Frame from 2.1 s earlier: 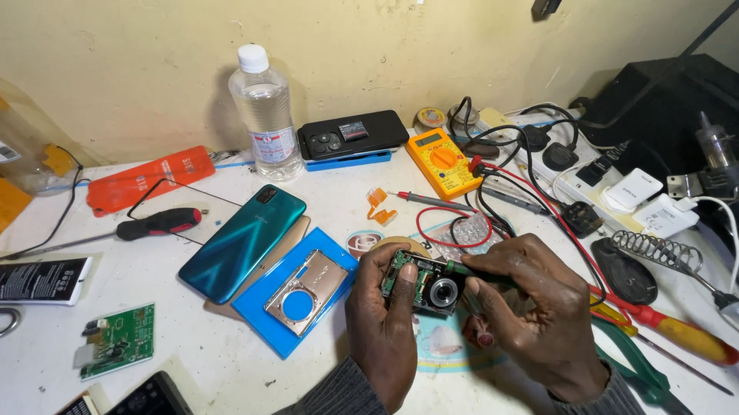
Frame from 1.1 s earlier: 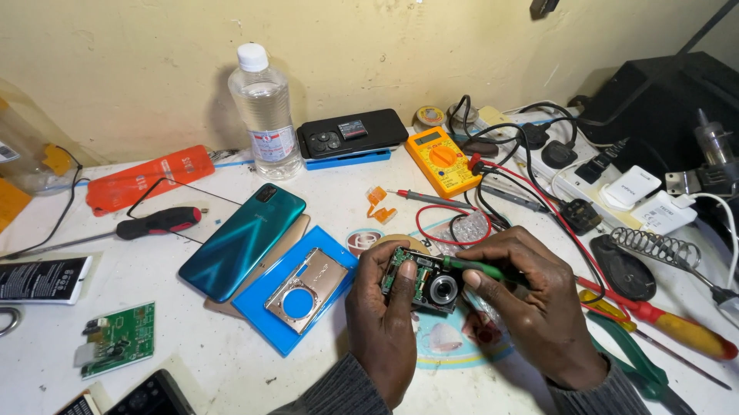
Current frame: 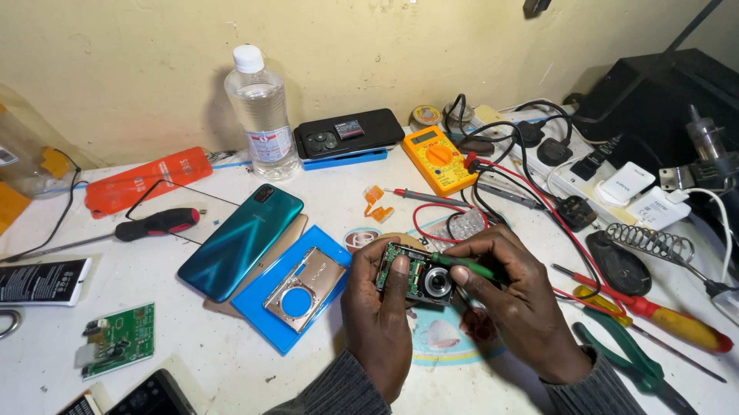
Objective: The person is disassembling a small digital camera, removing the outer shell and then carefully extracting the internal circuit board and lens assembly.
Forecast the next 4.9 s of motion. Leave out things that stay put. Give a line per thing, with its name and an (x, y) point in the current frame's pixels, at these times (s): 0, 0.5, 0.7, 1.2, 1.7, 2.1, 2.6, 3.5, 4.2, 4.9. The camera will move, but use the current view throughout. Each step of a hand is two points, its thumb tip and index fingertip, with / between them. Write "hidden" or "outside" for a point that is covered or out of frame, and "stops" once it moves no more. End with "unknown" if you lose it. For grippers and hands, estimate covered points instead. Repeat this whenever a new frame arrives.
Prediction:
opened digital camera with exposed circuit board: (417, 277) (424, 281) (435, 287) (446, 295) (450, 299) (425, 273) (420, 266) (423, 263) (428, 264) (422, 261)
green precision screwdriver: (468, 266) (494, 242) (503, 244) (477, 259) (477, 260) (508, 238) (506, 249) (512, 247) (503, 253) (504, 252)
left hand: (399, 257)/(400, 244) (409, 259)/(406, 244) (424, 268)/(420, 249) (429, 270)/(436, 246) (433, 276)/(443, 252) (389, 261)/(393, 243) (381, 259)/(389, 237) (384, 257)/(392, 236) (390, 261)/(398, 237) (385, 255)/(391, 234)
right hand: (457, 269)/(447, 255) (486, 248)/(486, 227) (472, 257)/(471, 238) (444, 269)/(445, 257) (450, 260)/(452, 267) (488, 232)/(489, 265) (458, 270)/(491, 270) (459, 270)/(502, 269) (451, 276)/(467, 254) (445, 288)/(495, 274)

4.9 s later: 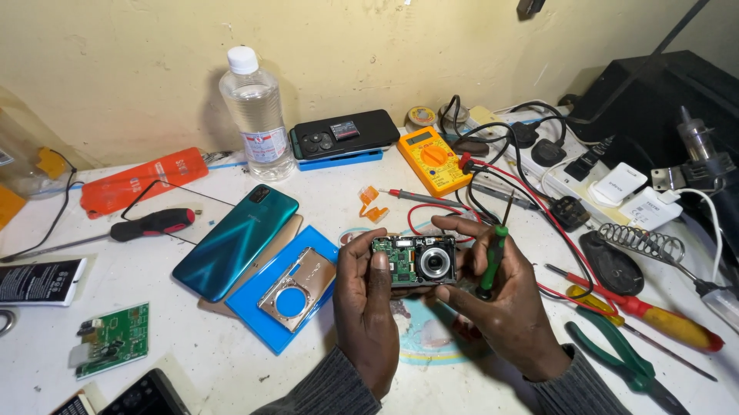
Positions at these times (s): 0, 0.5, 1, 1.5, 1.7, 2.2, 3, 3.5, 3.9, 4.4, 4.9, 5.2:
opened digital camera with exposed circuit board: (413, 261) (424, 248) (417, 249) (419, 242) (419, 241) (422, 241) (416, 244) (404, 259) (393, 255) (389, 252) (388, 250) (399, 252)
green precision screwdriver: (494, 251) (517, 252) (501, 251) (512, 249) (515, 251) (521, 239) (521, 248) (506, 250) (491, 228) (531, 229) (519, 232) (501, 238)
left hand: (377, 254)/(384, 233) (408, 256)/(403, 233) (400, 255)/(396, 240) (400, 258)/(382, 229) (396, 256)/(381, 230) (398, 253)/(383, 218) (458, 291)/(376, 213) (447, 273)/(372, 217) (443, 277)/(365, 222) (436, 272)/(357, 221) (436, 274)/(358, 216) (437, 284)/(368, 212)
right hand: (436, 287)/(485, 273) (445, 279)/(503, 271) (440, 274)/(489, 271) (443, 276)/(494, 267) (442, 277)/(498, 269) (471, 246)/(508, 263) (465, 261)/(509, 272) (454, 267)/(497, 274) (489, 230)/(467, 240) (523, 236)/(524, 213) (527, 223)/(495, 220) (500, 234)/(479, 218)

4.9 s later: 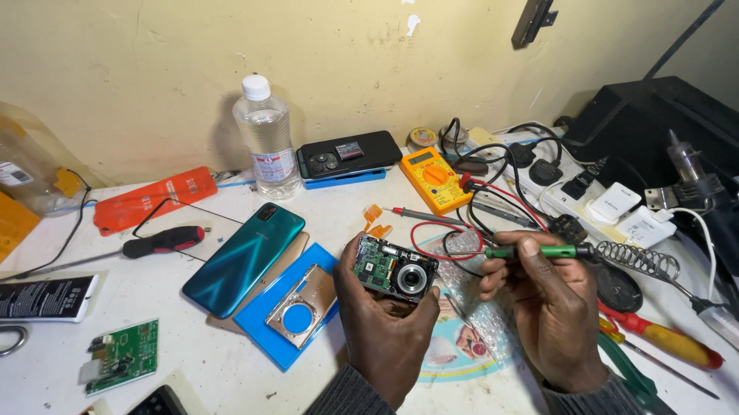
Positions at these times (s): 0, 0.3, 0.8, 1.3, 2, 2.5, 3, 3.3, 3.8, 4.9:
opened digital camera with exposed circuit board: (395, 269) (405, 271) (419, 277) (420, 278) (432, 275) (404, 276) (411, 275) (404, 275) (411, 278) (416, 291)
green precision screwdriver: (521, 251) (504, 257) (530, 256) (522, 271) (525, 285) (526, 263) (500, 288) (506, 270) (500, 262) (507, 273)
left hand: (442, 292)/(366, 236) (443, 303)/(376, 232) (454, 308)/(395, 231) (454, 308)/(395, 229) (441, 287)/(418, 244) (362, 240)/(427, 231) (355, 233)/(438, 229) (352, 233)/(433, 231) (357, 234)/(442, 236) (371, 240)/(455, 251)
right hand: (528, 243)/(497, 240) (503, 254)/(482, 238) (504, 253)/(507, 250) (483, 271)/(479, 248) (479, 271)/(482, 253) (517, 250)/(483, 222) (481, 286)/(507, 275) (499, 262)/(500, 265) (490, 262)/(485, 257) (487, 272)/(490, 264)

